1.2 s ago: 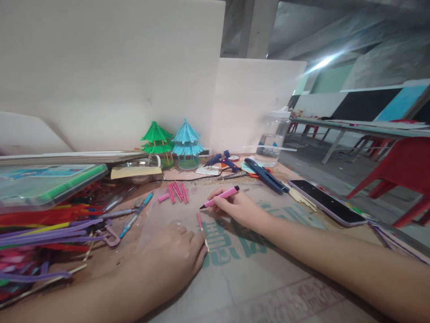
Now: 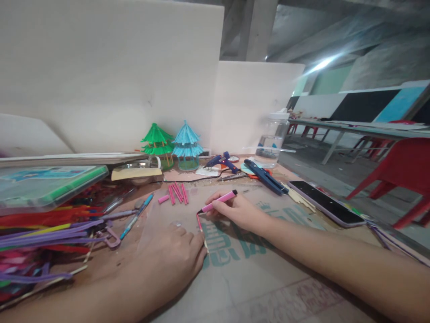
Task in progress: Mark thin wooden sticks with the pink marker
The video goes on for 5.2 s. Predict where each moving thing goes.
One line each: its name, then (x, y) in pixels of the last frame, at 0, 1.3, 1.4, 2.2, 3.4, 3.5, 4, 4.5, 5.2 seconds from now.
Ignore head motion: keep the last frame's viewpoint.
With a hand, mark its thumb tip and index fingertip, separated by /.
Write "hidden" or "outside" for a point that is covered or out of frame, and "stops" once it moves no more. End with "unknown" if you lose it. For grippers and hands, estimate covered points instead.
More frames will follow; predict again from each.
pink marker: (218, 202) (219, 203) (219, 203) (224, 195) (234, 198) (228, 202) (223, 208) (223, 208) (223, 214)
left hand: (196, 249)/(193, 250) (200, 248)/(198, 249) (200, 249)/(199, 248) (208, 250)/(213, 228) (210, 248)/(208, 214) (210, 249)/(208, 214) (210, 251)/(208, 221) (193, 235)/(205, 223) (192, 235)/(205, 225)
right hand: (208, 204)/(208, 206) (208, 205)/(210, 209) (208, 205)/(210, 208) (213, 195)/(210, 199) (219, 197)/(221, 205) (214, 203)/(219, 208) (209, 212)/(214, 216) (209, 214)/(214, 217) (208, 220)/(216, 223)

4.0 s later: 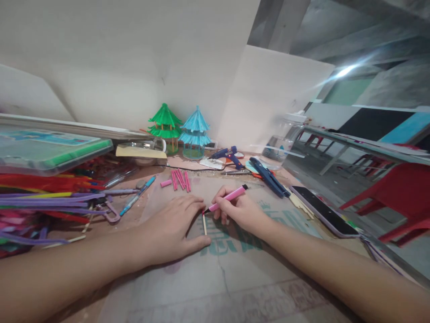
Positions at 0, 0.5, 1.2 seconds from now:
left hand: (207, 238)/(207, 210) (192, 221)/(204, 212) (191, 221)/(205, 213)

